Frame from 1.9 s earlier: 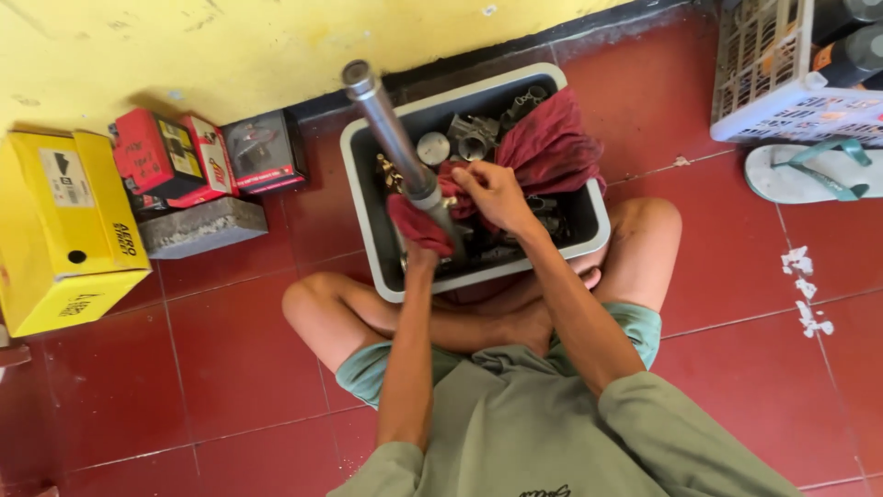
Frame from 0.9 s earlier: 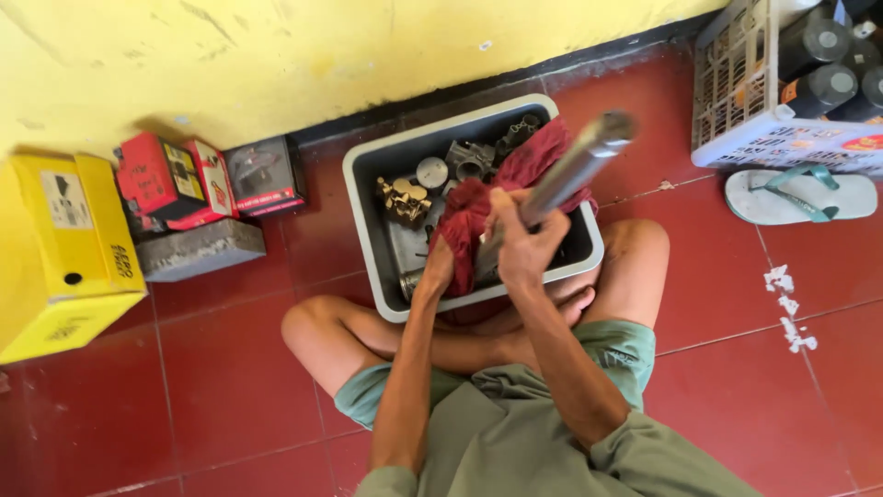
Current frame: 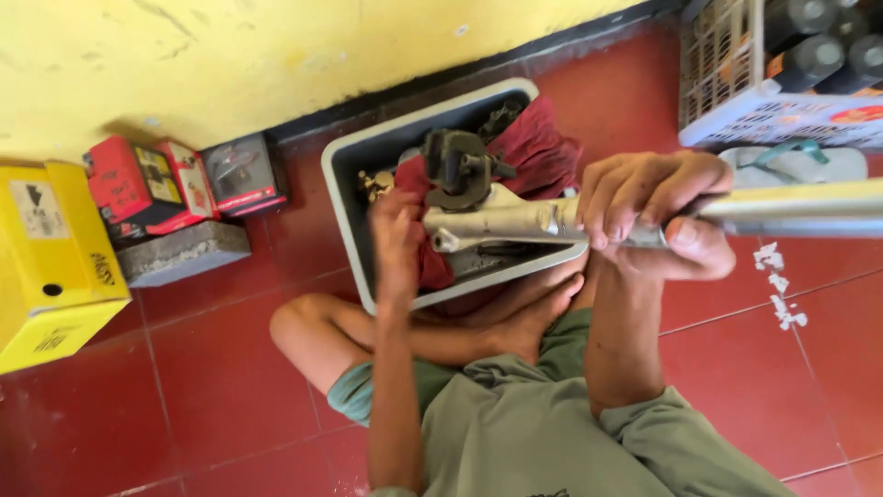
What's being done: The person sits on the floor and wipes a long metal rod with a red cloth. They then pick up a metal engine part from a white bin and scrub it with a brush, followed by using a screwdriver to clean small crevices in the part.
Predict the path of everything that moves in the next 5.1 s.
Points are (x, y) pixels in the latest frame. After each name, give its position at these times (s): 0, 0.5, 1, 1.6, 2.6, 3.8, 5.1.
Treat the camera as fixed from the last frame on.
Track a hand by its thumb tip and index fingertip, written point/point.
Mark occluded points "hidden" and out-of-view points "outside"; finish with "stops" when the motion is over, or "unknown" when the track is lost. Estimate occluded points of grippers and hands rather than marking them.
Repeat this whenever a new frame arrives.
silver fork leg with black brake caliper: (586, 221) (658, 213) (792, 268) (732, 311) (750, 310) (738, 359) (701, 320)
red cloth: (517, 159) (566, 153) (566, 153) (566, 153) (566, 153) (566, 153) (499, 129)
left hand: (407, 216)/(409, 199) (413, 201)/(421, 190) (645, 129)/(636, 132) (696, 225)/(663, 214) (711, 235)/(674, 247) (664, 270)/(647, 251) (497, 164)/(482, 109)
right hand: (674, 234)/(664, 226) (713, 185)/(690, 171) (824, 303)/(774, 290) (735, 361)/(705, 350) (747, 359)/(704, 350) (705, 290)/(669, 302) (478, 199)/(539, 78)

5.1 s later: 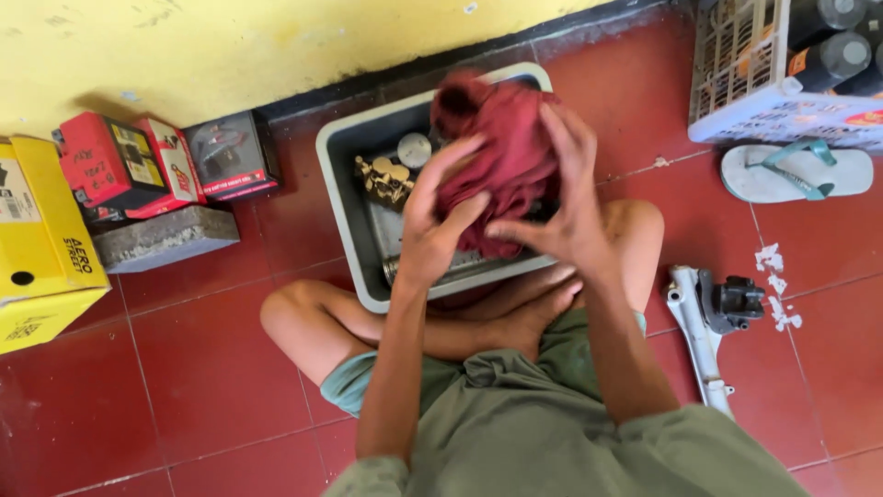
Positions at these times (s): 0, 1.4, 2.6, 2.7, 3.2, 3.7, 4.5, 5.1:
red cloth: (499, 155) (601, 136) stops
grey metal carburetor body: hidden (504, 169) (502, 162) (500, 164) (490, 173) (457, 206) (447, 211) (445, 214)
left hand: (497, 195)/(481, 138) (431, 239)/(414, 218) (436, 235)/(427, 229) (429, 232)/(420, 227) (422, 231)/(415, 221) (463, 217)/(436, 186) (412, 207)/(435, 212) (409, 209)/(432, 211)
right hand: (477, 228)/(541, 106) (435, 233)/(439, 227) (505, 171)/(505, 152) (493, 193)/(503, 155) (501, 188)/(512, 164) (484, 189)/(476, 186) (478, 202)/(470, 185) (468, 223)/(470, 198)

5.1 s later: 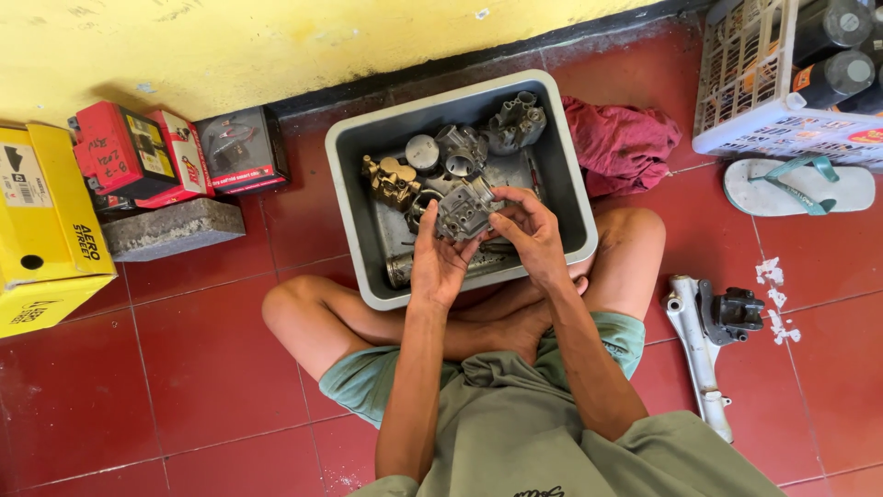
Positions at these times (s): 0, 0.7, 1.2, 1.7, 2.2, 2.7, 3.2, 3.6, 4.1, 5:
grey metal carburetor body: (465, 210) (461, 209) (469, 213) (470, 199) (480, 200) (450, 197) (398, 205) (413, 221) (415, 224) (422, 222)
paintbrush with orange handle: (472, 236) (472, 236) (472, 236) (472, 236) (472, 236) (472, 236) (472, 236) (456, 237) (456, 235) (455, 227)
left hand: (429, 202)/(449, 206) (452, 209)/(431, 214) (442, 207)/(449, 207) (446, 213)/(441, 192) (461, 222)/(450, 192) (437, 210)/(424, 191) (388, 211)/(377, 196) (419, 226)/(394, 203) (460, 243)/(388, 201) (466, 245)/(409, 203)
right hand: (488, 220)/(492, 196) (498, 210)/(492, 190) (503, 209)/(496, 190) (513, 207)/(496, 190) (520, 206)/(506, 192) (493, 215)/(491, 204) (483, 226)/(478, 216) (476, 236)/(474, 235) (470, 233)/(474, 229) (469, 241)/(467, 222)

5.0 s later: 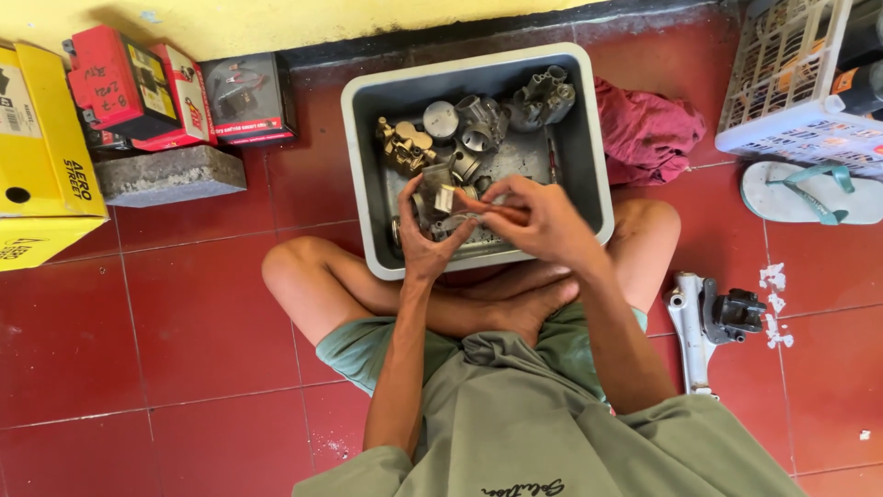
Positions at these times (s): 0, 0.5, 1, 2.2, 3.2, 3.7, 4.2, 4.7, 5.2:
grey metal carburetor body: (437, 197) (453, 202) (452, 209) (468, 198) (457, 202) (456, 191) (450, 189) (453, 192) (457, 193)
paintbrush with orange handle: (476, 206) (525, 166) (498, 174) (533, 171) (510, 181) (527, 176) (534, 170) (512, 216) (476, 201)
left hand: (481, 225)/(425, 176) (486, 229)/(433, 176) (483, 230)/(439, 182) (500, 218)/(450, 178) (478, 211)/(446, 180) (467, 205)/(438, 188) (483, 195)/(415, 154) (471, 207)/(437, 165) (488, 211)/(441, 179)
right hand: (488, 221)/(487, 201) (565, 150)/(554, 153) (498, 174)/(496, 174) (535, 173)/(535, 169) (511, 187)/(509, 182) (527, 174)/(512, 187) (542, 170)/(529, 170) (516, 198)/(513, 213) (482, 212)/(474, 206)

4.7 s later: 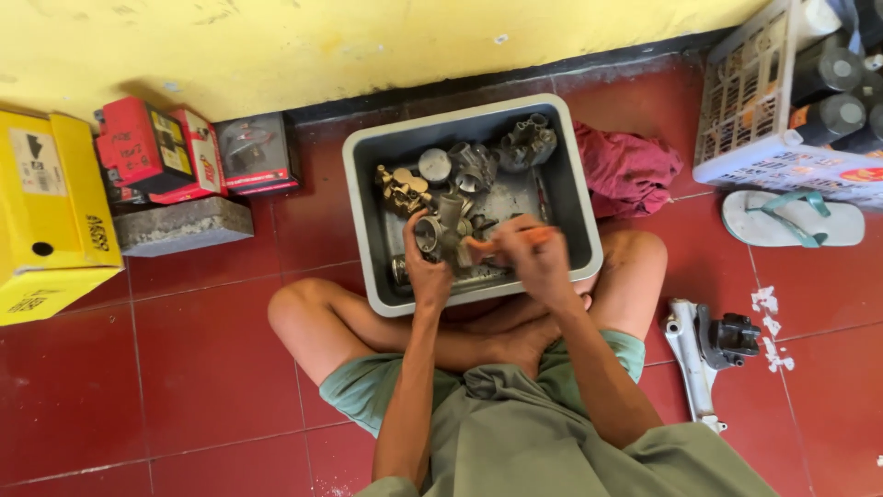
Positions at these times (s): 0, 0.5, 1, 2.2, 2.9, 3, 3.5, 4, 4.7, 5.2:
grey metal carburetor body: (441, 231) (446, 231) (451, 234) (429, 237) (403, 231) (406, 231) (408, 234) (437, 237) (440, 226) (443, 218)
paintbrush with orange handle: (494, 246) (461, 234) (506, 228) (482, 248) (490, 268) (501, 239) (501, 258) (495, 245) (481, 244) (510, 238)
left hand: (459, 243)/(426, 207) (475, 246)/(430, 220) (466, 248)/(440, 214) (434, 232)/(411, 221) (382, 239)/(407, 223) (385, 237)/(416, 215) (401, 237)/(423, 217) (414, 243)/(433, 230) (423, 237)/(440, 228) (419, 231)/(435, 225)
right hand: (499, 232)/(497, 246) (468, 245)/(461, 241) (522, 216)/(514, 246) (487, 260)/(478, 250) (508, 266)/(490, 268) (514, 250)/(501, 238) (515, 252)/(498, 259) (504, 248)/(488, 246) (485, 252)/(478, 252) (519, 230)/(505, 233)

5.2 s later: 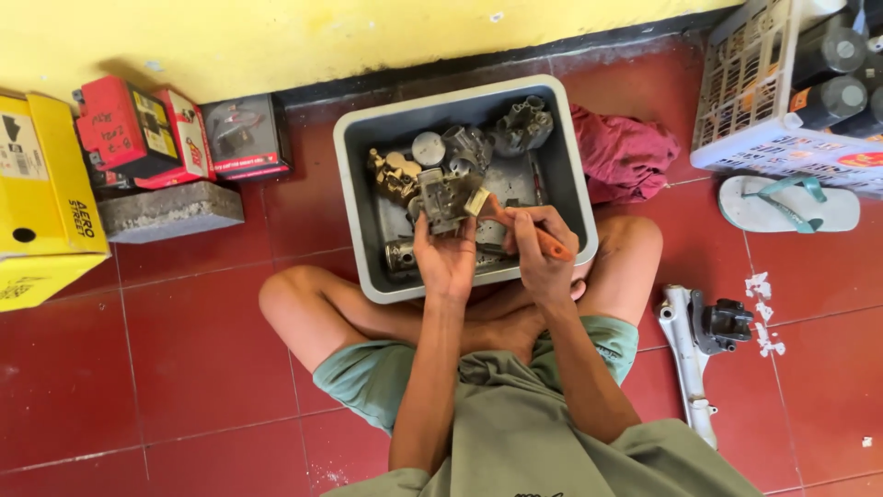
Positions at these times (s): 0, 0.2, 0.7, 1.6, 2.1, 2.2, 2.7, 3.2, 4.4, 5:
grey metal carburetor body: (443, 200) (439, 204) (437, 194) (413, 187) (416, 189) (412, 188) (416, 175) (420, 176) (424, 197) (450, 208)
paintbrush with orange handle: (510, 221) (531, 214) (481, 210) (468, 226) (509, 194) (482, 261) (500, 210) (495, 199) (528, 219) (525, 228)
left hand: (418, 213)/(434, 207) (427, 212)/(434, 204) (415, 194)/(415, 202) (409, 196)/(388, 202) (407, 198)/(387, 180) (405, 197)/(386, 177) (416, 197)/(372, 173) (427, 195)/(379, 172) (425, 206)/(373, 175) (443, 231)/(424, 184)
right hand: (520, 213)/(505, 216) (558, 197)/(535, 213) (474, 214)/(473, 210) (465, 241)/(465, 220) (512, 225)/(499, 208) (478, 279)/(469, 264) (502, 223)/(493, 194) (494, 197)/(483, 178) (542, 221)/(528, 206) (520, 217)/(512, 205)

